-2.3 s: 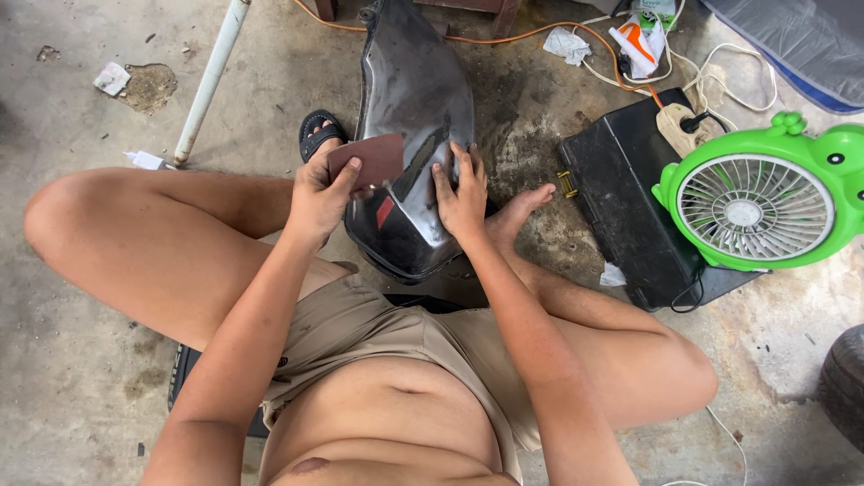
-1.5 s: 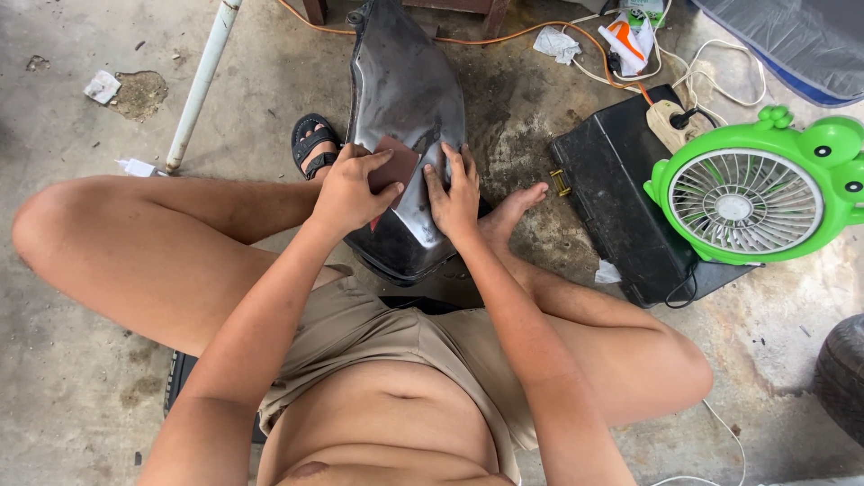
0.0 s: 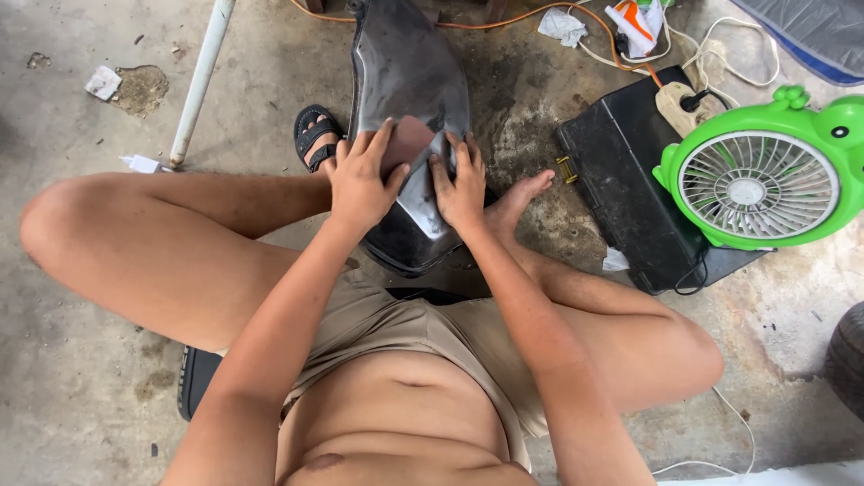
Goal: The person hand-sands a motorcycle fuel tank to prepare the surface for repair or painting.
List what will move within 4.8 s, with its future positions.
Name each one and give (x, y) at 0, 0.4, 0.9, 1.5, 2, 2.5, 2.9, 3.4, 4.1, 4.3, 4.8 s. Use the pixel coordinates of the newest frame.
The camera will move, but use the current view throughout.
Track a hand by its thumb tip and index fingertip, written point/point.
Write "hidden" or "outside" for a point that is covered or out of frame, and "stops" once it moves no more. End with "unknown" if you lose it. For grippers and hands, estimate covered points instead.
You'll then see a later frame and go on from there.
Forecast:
reddish-brown sandpaper: (405, 143) (398, 152) (397, 164) (397, 153) (395, 140) (404, 133) (392, 147) (396, 148) (406, 125) (394, 145) (394, 148)
left hand: (403, 168)/(388, 120) (399, 178)/(384, 126) (391, 185)/(395, 149) (403, 180)/(393, 136) (400, 172)/(390, 126) (407, 163)/(401, 118) (400, 176)/(389, 132) (399, 175)/(390, 132) (413, 153)/(406, 111) (400, 174)/(390, 131) (400, 173)/(391, 128)

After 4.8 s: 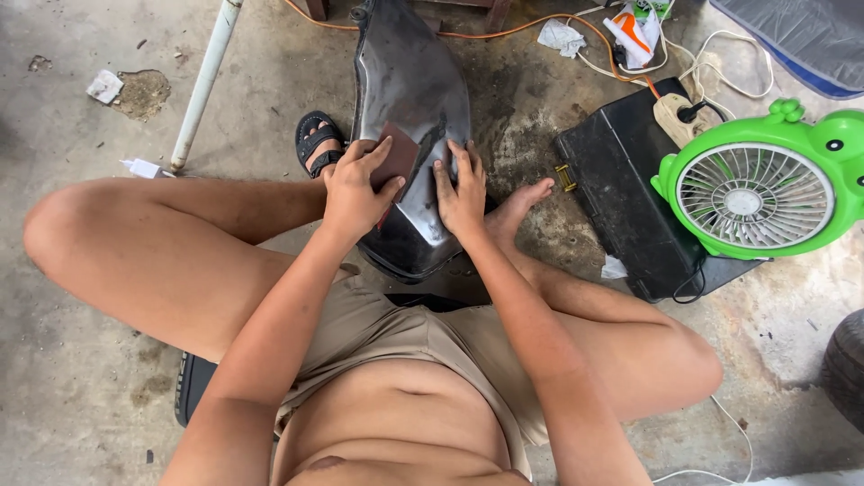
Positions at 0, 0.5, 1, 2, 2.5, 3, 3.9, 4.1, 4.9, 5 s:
reddish-brown sandpaper: (394, 158) (401, 144) (408, 142) (415, 126) (417, 125) (413, 134) (402, 150) (402, 158) (408, 146) (409, 163)
left hand: (400, 182)/(392, 138) (398, 179)/(398, 132) (403, 172)/(394, 126) (409, 154)/(399, 117) (407, 150)/(399, 118) (404, 161)/(396, 130) (399, 172)/(387, 144) (398, 179)/(387, 150) (399, 172)/(398, 139) (399, 185)/(395, 155)

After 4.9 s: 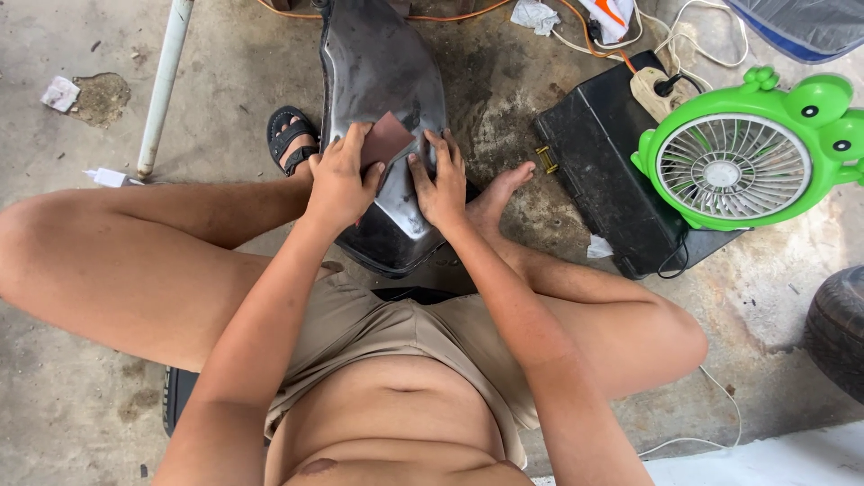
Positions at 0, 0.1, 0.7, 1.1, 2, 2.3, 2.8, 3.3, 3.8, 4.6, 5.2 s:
reddish-brown sandpaper: (385, 139) (386, 157) (385, 160) (376, 161) (385, 154) (392, 128) (382, 136) (384, 123) (390, 121) (390, 141) (389, 149)
left hand: (377, 166)/(373, 132) (377, 180)/(370, 149) (377, 178)/(366, 150) (373, 183)/(359, 163) (381, 178)/(369, 157) (387, 151)/(375, 129) (379, 156)/(368, 136) (380, 147)/(367, 124) (386, 144)/(374, 123) (383, 165)/(373, 145) (381, 170)/(372, 151)

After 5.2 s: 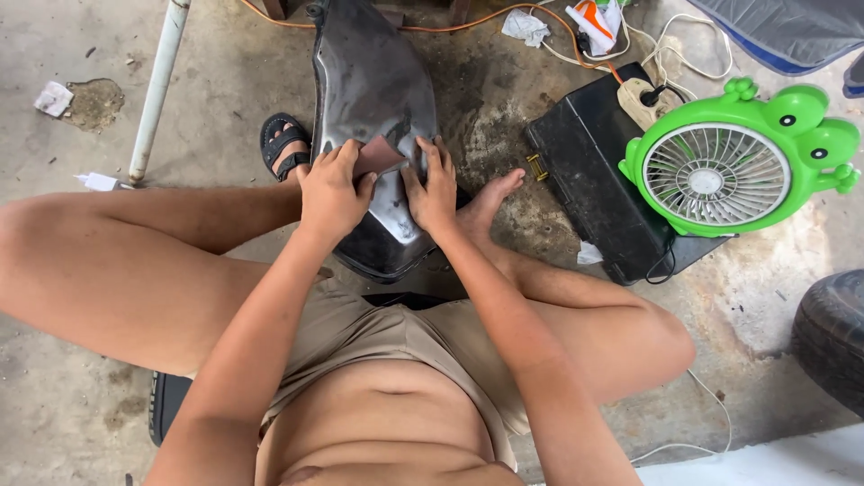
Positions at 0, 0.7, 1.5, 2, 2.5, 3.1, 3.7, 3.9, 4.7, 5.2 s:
reddish-brown sandpaper: (377, 157) (390, 112) (373, 155) (380, 140) (371, 138) (368, 160) (367, 152) (374, 142) (380, 137) (382, 135)
left hand: (370, 177)/(360, 159) (381, 134)/(372, 112) (369, 179)/(355, 158) (373, 163)/(361, 141) (367, 162)/(355, 140) (364, 179)/(352, 160) (364, 175)/(351, 155) (368, 165)/(356, 143) (375, 158)/(363, 136) (376, 157)/(364, 136)

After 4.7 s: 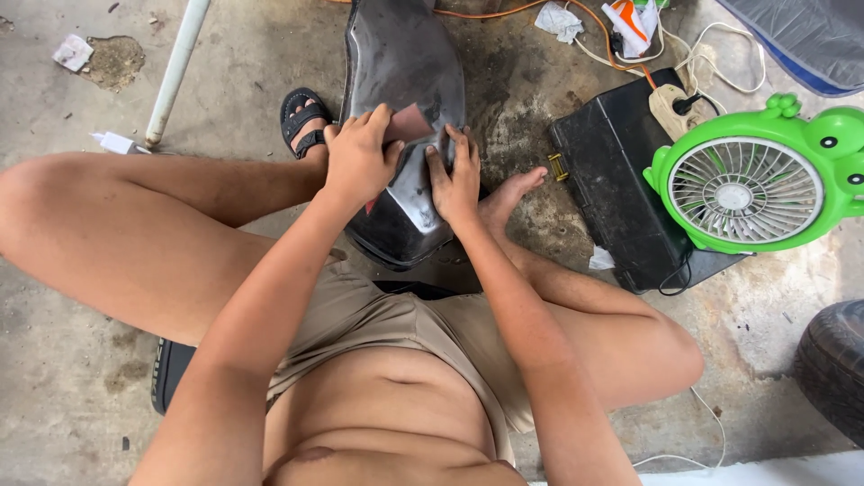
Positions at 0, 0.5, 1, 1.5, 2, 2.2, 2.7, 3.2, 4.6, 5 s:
left hand: (398, 147)/(389, 123) (400, 146)/(390, 123) (404, 151)/(398, 126) (407, 150)/(401, 121) (412, 139)/(405, 113) (403, 158)/(395, 130) (401, 153)/(390, 126) (403, 143)/(394, 116) (397, 144)/(388, 119) (390, 158)/(378, 132)

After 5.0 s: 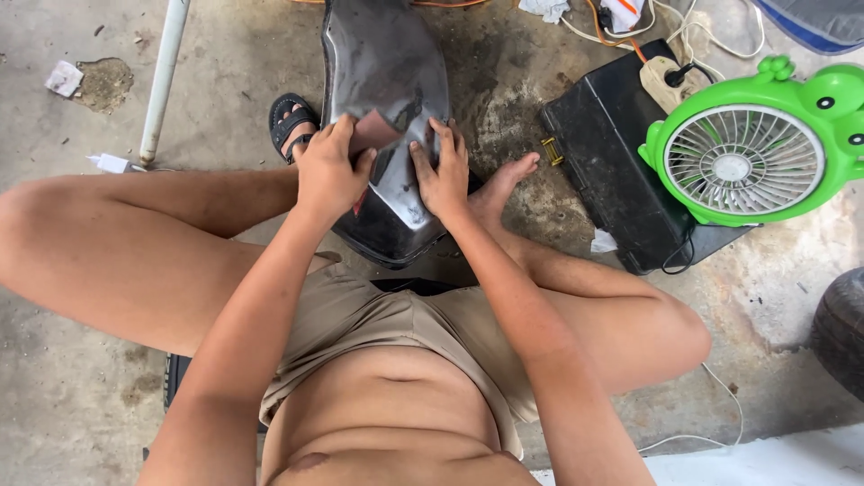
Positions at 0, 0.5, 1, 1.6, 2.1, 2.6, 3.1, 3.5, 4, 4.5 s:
reddish-brown sandpaper: (374, 132) (378, 125) (380, 109) (404, 91) (414, 91) (404, 91) (403, 89) (398, 108) (395, 116) (400, 116)
left hand: (370, 155)/(357, 130) (374, 149)/(360, 123) (375, 133)/(360, 110) (391, 117)/(382, 86) (396, 116)/(394, 88) (388, 116)/(383, 84) (387, 114)/(382, 83) (386, 135)/(378, 105) (384, 140)/(374, 114) (390, 141)/(379, 114)

